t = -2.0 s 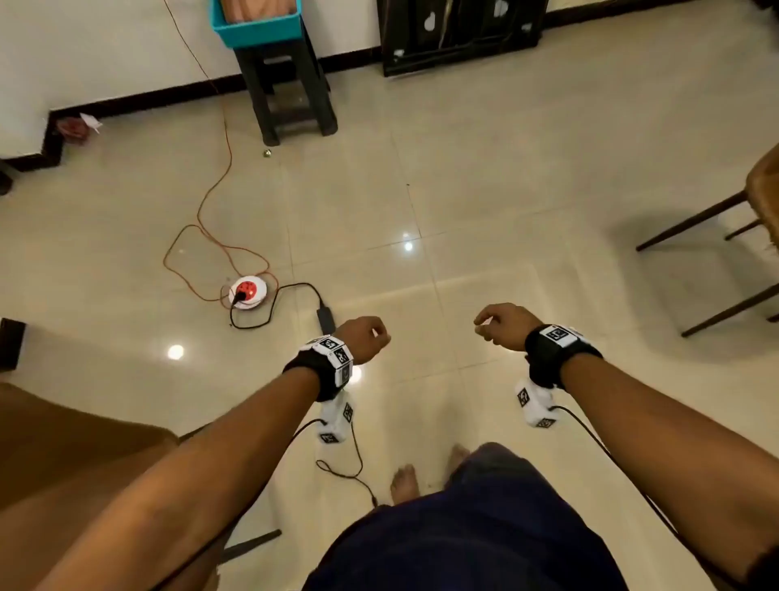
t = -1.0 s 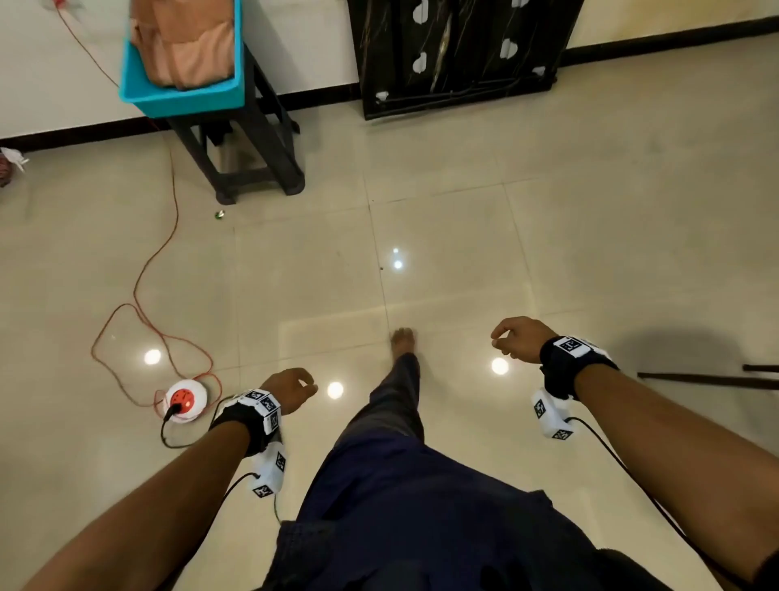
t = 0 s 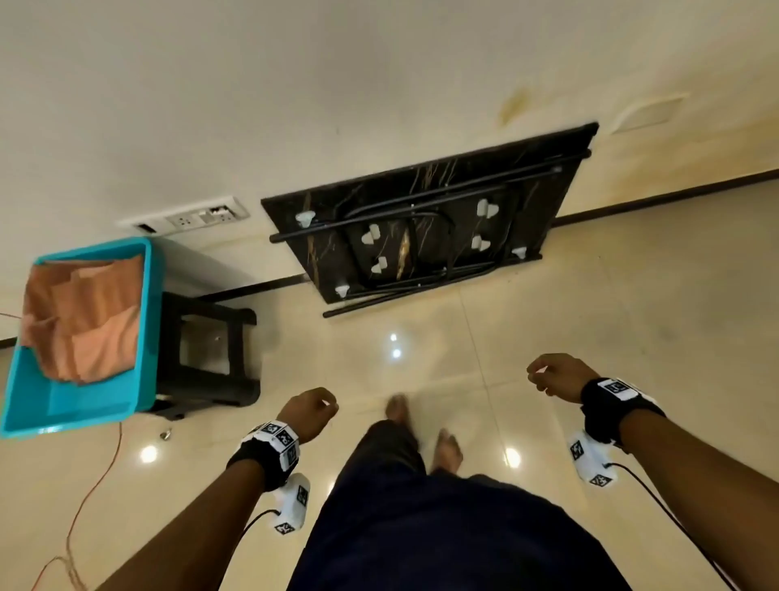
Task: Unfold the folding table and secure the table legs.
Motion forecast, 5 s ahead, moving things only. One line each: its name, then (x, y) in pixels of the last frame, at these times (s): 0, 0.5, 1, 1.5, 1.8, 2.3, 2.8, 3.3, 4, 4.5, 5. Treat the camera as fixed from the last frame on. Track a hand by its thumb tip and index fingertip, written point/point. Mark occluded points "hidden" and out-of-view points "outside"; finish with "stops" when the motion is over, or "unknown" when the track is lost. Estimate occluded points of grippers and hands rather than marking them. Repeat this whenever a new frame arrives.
black marble-pattern folding table: (428, 234) (433, 244) (437, 254) (442, 258) (444, 254) (450, 257) (448, 279) (432, 284) (450, 308) (470, 378) (485, 504)
left hand: (336, 407)/(334, 407) (377, 201)/(373, 199) (397, 196)/(397, 175) (386, 202)/(397, 174) (389, 207)/(397, 175) (390, 197)/(403, 171) (427, 212)/(420, 207) (429, 221)/(423, 210) (444, 223)/(443, 218) (490, 313)/(497, 308) (564, 586)/outside
right hand: (528, 378)/(529, 377) (451, 236)/(452, 238) (421, 204)/(428, 227) (415, 204)/(425, 221) (415, 186)/(429, 211) (421, 197)/(435, 227) (429, 226)/(439, 245) (427, 225)/(441, 241) (445, 234)/(450, 250) (488, 328)/(483, 346) (550, 578)/(519, 564)

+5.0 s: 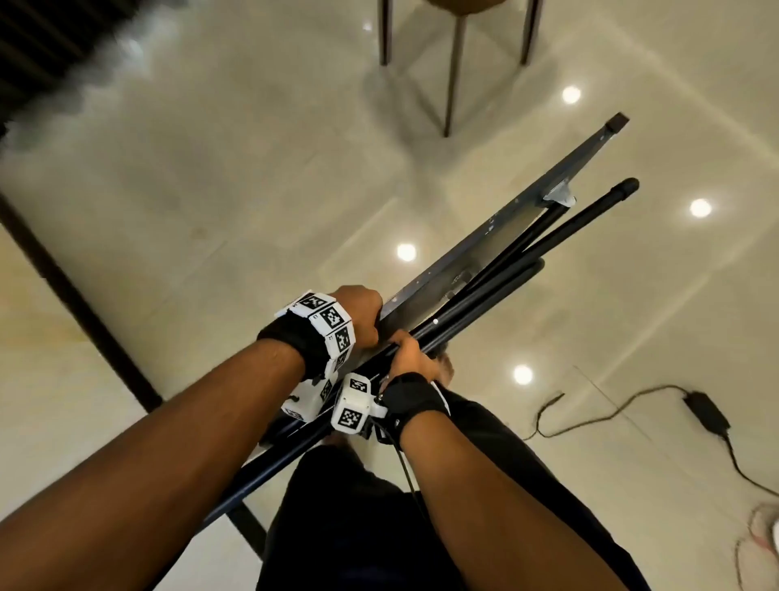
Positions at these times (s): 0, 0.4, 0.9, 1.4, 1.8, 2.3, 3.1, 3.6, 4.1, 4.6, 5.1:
black marble-pattern folding table: (416, 317) (607, 242) outside outside outside outside outside outside outside outside outside
left hand: (374, 334)/(365, 327) (581, 229)/(577, 221) outside outside outside outside outside outside outside outside outside
right hand: (384, 334)/(403, 340) (562, 245)/(558, 261) outside/(768, 196) outside outside unknown

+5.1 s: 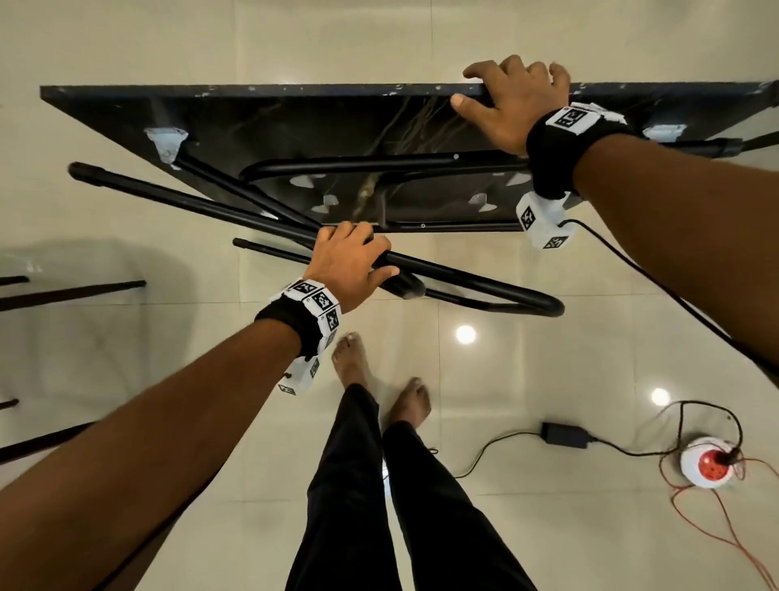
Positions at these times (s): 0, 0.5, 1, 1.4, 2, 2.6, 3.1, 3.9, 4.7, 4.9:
black marble-pattern folding table: (396, 165) (389, 168) (383, 164) (386, 157) (422, 133) (419, 124) (421, 133) (426, 147) (435, 127) (446, 125)
left hand: (395, 267)/(384, 248) (303, 341)/(289, 328) (172, 365)/(163, 344) (193, 331)/(168, 303) (423, 96)/(418, 39) (426, 52)/(415, 49) (431, 47)/(417, 51) (424, 62)/(412, 60) (427, 55)/(409, 58) (431, 63)/(406, 57)
right hand: (457, 100)/(474, 76) (459, 88)/(477, 62) (459, 84)/(478, 59) (460, 78)/(479, 54) (460, 63)/(474, 46) (442, 144)/(459, 110) (442, 174)/(441, 154) (597, 321)/(601, 299) (675, 319)/(683, 300) (691, 312)/(697, 298)

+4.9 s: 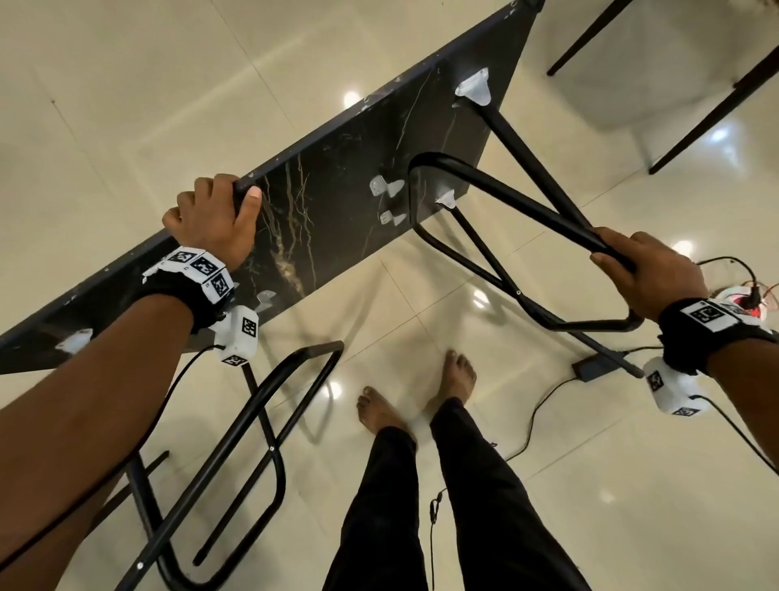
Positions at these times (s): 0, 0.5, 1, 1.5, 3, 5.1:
black marble-pattern folding table: (298, 229) (332, 208) (332, 196) (326, 193) (335, 198) hidden
left hand: (254, 190)/(236, 190) (347, 129)/(321, 140) (342, 119)/(319, 133) (339, 114)/(315, 131) (339, 107)/(303, 121) unknown
right hand: (599, 252)/(601, 230) (572, 260)/(572, 236) (540, 232)/(544, 211) (607, 268)/(633, 241) unknown

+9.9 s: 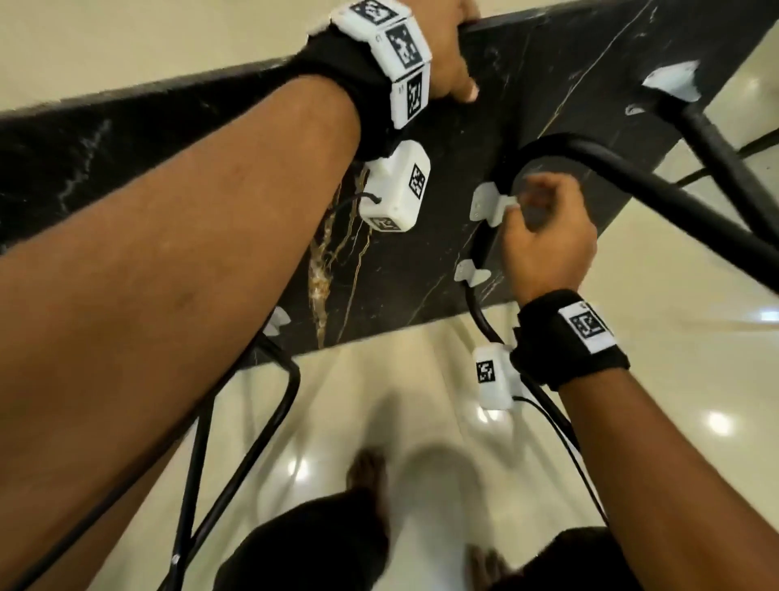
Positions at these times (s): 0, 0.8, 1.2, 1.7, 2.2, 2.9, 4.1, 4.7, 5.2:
black marble-pattern folding table: hidden (376, 238) (351, 264) (288, 305) (234, 320) (248, 285) (305, 248) (270, 253) (275, 236)

